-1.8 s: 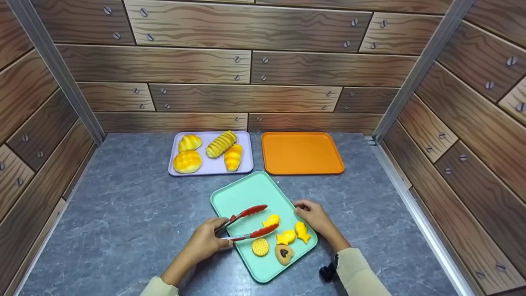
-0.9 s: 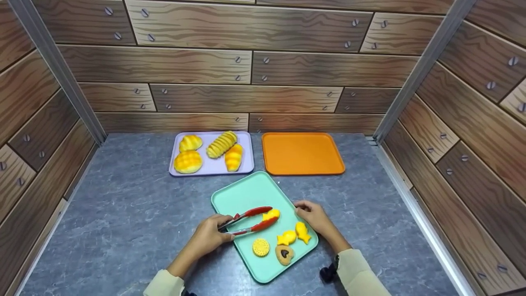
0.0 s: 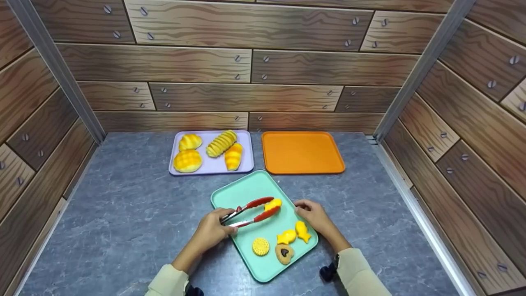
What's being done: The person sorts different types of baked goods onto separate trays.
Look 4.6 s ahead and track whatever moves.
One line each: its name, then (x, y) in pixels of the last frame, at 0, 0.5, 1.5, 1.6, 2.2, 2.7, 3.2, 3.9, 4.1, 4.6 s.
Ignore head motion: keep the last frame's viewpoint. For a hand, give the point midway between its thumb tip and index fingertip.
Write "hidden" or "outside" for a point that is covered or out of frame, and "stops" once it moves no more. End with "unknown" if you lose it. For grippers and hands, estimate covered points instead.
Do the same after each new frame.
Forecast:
red-tipped metal tongs: (249, 214) (252, 197) (261, 175) (261, 175) (262, 175) (259, 182) (260, 181) (249, 205) (249, 215) (241, 242)
yellow fish-shaped cookie: (273, 205) (273, 185) (275, 164) stops
left hand: (245, 221) (249, 205) (260, 185) (260, 184) (259, 185) (257, 191) (258, 190) (245, 214) (243, 223) (237, 248)

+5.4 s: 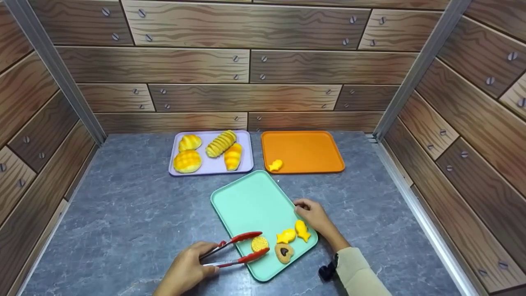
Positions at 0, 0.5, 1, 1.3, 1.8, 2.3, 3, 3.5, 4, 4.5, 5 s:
red-tipped metal tongs: (234, 251) (235, 249) (246, 230) (252, 212) (264, 193) (273, 176) (280, 166) (278, 170) (275, 183) (270, 201) (268, 228)
round yellow cracker: (260, 244) (262, 241) (270, 220) (275, 202) (284, 182) (289, 166) (296, 159) stops
left hand: (229, 257) (231, 256) (241, 238) (248, 221) (261, 201) (271, 186) (281, 175) (278, 179) (272, 193) (266, 209) (263, 234)

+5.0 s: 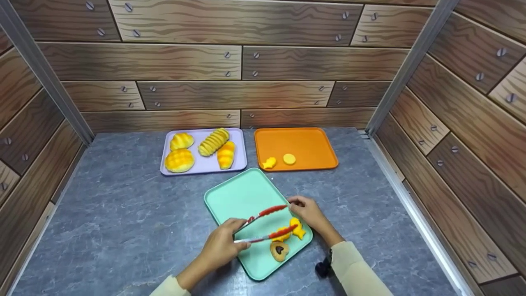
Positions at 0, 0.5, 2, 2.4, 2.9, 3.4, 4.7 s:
red-tipped metal tongs: (263, 226) (256, 233) (249, 229) (246, 220) (249, 198) (254, 179) (259, 157)
yellow fish-shaped cookie: (281, 235) (280, 231) (272, 221) (268, 211) (269, 188) (269, 168) (271, 148)
left hand: (258, 232) (252, 239) (244, 237) (242, 228) (245, 208) (252, 190) (261, 169)

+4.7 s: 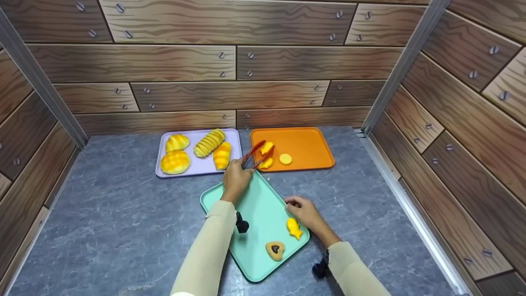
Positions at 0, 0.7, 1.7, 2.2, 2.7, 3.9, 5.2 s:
red-tipped metal tongs: (256, 157) (255, 160) (254, 193) (256, 217) (261, 231) (267, 228) (253, 216)
yellow fish-shaped cookie: (293, 229) (293, 229) (293, 229) (293, 229) (293, 229) (297, 229) (284, 211)
left hand: (258, 169) (253, 173) (251, 203) (250, 224) (257, 235) (262, 230) (248, 221)

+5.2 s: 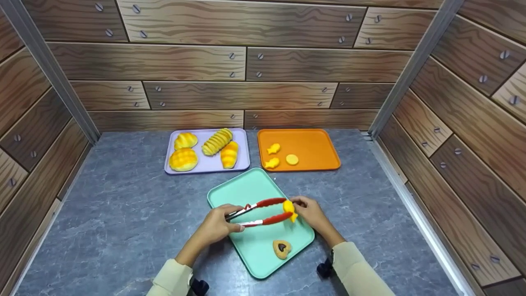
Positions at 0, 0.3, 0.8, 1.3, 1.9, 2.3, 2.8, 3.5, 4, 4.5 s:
red-tipped metal tongs: (259, 214) (258, 205) (258, 190) (269, 168) (276, 157) (280, 155) (275, 156) (268, 176) (267, 197) (263, 223)
yellow fish-shaped cookie: (290, 210) (290, 198) (285, 180) (291, 157) (294, 148) stops
left hand: (254, 219) (254, 211) (254, 198) (267, 179) (279, 167) (282, 166) (276, 167) (265, 187) (263, 207) (257, 231)

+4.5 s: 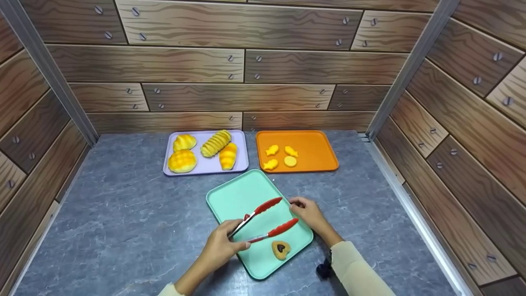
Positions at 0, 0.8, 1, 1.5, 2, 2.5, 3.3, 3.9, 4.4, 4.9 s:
red-tipped metal tongs: (261, 224) (250, 251) (251, 252) (250, 249) (250, 245) (255, 228) (267, 196) (286, 178) (296, 169) (298, 168)
brown heart-shaped cookie: (281, 249) (281, 249) (281, 249) (277, 242) (276, 238) (281, 218) (289, 186) (304, 170) (311, 162) (311, 163)
left hand: (256, 232) (246, 257) (246, 258) (243, 253) (244, 252) (250, 236) (262, 206) (283, 187) (294, 179) (295, 176)

